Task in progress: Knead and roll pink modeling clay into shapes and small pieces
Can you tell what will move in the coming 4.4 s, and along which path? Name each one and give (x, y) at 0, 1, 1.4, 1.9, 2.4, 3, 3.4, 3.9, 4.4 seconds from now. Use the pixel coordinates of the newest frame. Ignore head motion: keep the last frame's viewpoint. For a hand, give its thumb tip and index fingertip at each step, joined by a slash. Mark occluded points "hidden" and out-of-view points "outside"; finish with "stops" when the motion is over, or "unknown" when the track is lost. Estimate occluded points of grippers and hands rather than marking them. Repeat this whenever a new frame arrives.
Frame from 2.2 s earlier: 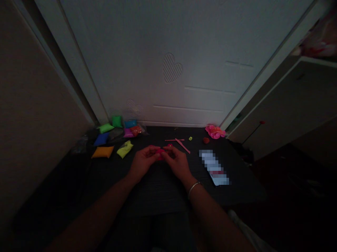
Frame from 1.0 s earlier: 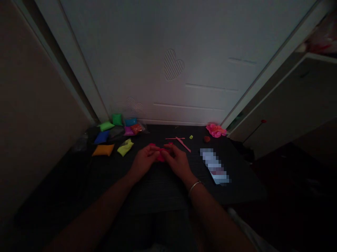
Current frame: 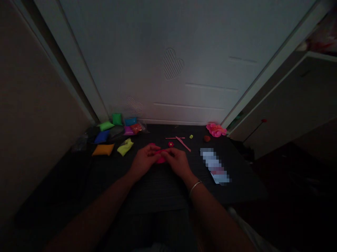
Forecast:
large piece of pink modeling clay: (161, 157) (159, 157) (163, 155) (163, 153) (171, 156) hidden hidden hidden hidden
small pink clay ball: (152, 146) (152, 146) (152, 147) (158, 153) hidden hidden hidden hidden hidden
left hand: (163, 154)/(160, 149) (156, 156)/(157, 151) (154, 151)/(153, 142) (162, 157)/(162, 150) (166, 169)/(161, 150) (152, 171)/(156, 159) (145, 171)/(151, 156) (144, 169)/(149, 154) (141, 170)/(148, 153)
right hand: (162, 152)/(160, 154) (161, 154)/(161, 153) (164, 152)/(163, 145) (165, 150)/(160, 144) (160, 157)/(164, 161) (152, 185)/(155, 165) (152, 172)/(154, 158) (148, 186)/(148, 169) (152, 173)/(152, 162)

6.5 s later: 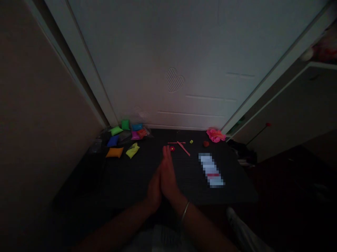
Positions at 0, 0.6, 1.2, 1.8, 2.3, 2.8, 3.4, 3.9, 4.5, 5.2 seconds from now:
large piece of pink modeling clay: hidden (151, 174) (151, 172) (154, 168) (156, 165) (164, 171) (167, 175) (167, 171) (169, 171) (167, 175)
left hand: (158, 165)/(161, 157) (150, 158)/(156, 149) (148, 161)/(162, 153) (149, 165)/(161, 154) (142, 155)/(153, 147) (156, 168)/(155, 164) (162, 179)/(165, 167) (167, 170)/(169, 158) (166, 178)/(170, 164) (157, 163)/(156, 148)
right hand: (161, 164)/(163, 149) (152, 169)/(159, 152) (153, 168)/(156, 150) (152, 168)/(154, 150) (167, 160)/(168, 147) (166, 177)/(165, 167) (174, 179)/(168, 167) (167, 174)/(168, 159) (166, 184)/(172, 165) (176, 165)/(178, 151)

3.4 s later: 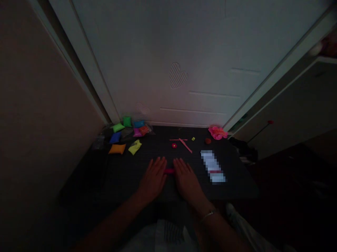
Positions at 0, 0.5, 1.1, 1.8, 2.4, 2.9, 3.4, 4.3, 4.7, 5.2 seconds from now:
large piece of pink modeling clay: (170, 172) (170, 167) (171, 168) (170, 172) (167, 173) (168, 173) (162, 174) (171, 173) stops
left hand: (165, 175)/(167, 164) (170, 166)/(171, 154) (169, 174)/(173, 161) (159, 160)/(159, 145) (167, 158)/(165, 147) (162, 155)/(161, 145) (161, 156)/(159, 145) (143, 151)/(144, 142) (143, 153)/(143, 143) (167, 163)/(166, 150)
right hand: (176, 175)/(171, 163) (169, 171)/(170, 156) (168, 180)/(174, 161) (178, 161)/(180, 148) (169, 156)/(170, 145) (173, 152)/(176, 143) (162, 155)/(163, 143) (145, 156)/(148, 143) (146, 155)/(149, 142) (169, 158)/(173, 145)

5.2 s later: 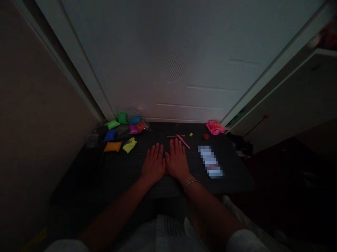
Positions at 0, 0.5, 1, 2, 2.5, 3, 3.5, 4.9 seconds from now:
large piece of pink modeling clay: (168, 168) (168, 169) (148, 169) (164, 166) stops
left hand: (164, 159)/(163, 147) (163, 156)/(158, 145) (170, 160)/(168, 148) (178, 183)/(179, 169) (176, 183)/(179, 170) (176, 183)/(179, 170) (175, 183)/(178, 170) (174, 183)/(176, 171)
right hand: (167, 155)/(170, 142) (177, 148)/(183, 138) (175, 153)/(179, 141) (177, 165)/(186, 161) (178, 164)/(187, 163) (177, 165)/(187, 163) (176, 165)/(185, 161) (170, 164)/(175, 153)

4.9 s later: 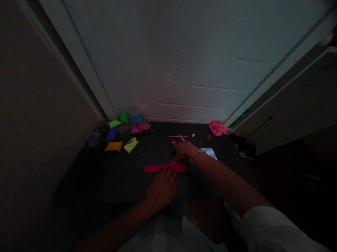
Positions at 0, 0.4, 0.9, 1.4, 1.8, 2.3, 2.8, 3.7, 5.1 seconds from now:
left hand: (176, 184)/(178, 171) (175, 184)/(177, 172) (175, 184)/(177, 172) (175, 184)/(177, 172) (175, 184)/(177, 172) (175, 185)/(177, 172) (165, 190)/(166, 174) stops
right hand: (171, 165)/(176, 153) (171, 165)/(175, 154) (170, 166)/(173, 154) (165, 166)/(171, 156) (162, 166)/(169, 155) (161, 167)/(166, 156) (158, 167)/(165, 157) (155, 170)/(160, 156) (150, 171)/(152, 157)

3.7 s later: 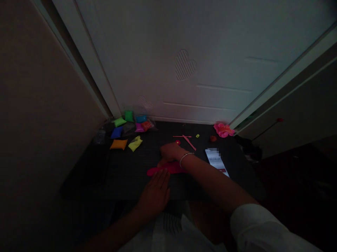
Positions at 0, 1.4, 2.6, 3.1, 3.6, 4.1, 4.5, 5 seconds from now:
left hand: (169, 189)/(171, 174) (167, 190)/(171, 175) (167, 190)/(171, 175) (166, 190)/(171, 175) (145, 175)/(143, 171) (150, 173)/(151, 171) (155, 154)/(154, 150) (169, 180)/(170, 180)
right hand: (158, 169)/(164, 156) (153, 171)/(156, 157) (146, 173)/(149, 159) (144, 166)/(148, 153) (191, 172)/(191, 167) (186, 168)/(187, 165) (184, 178)/(182, 169) (172, 190)/(169, 186)

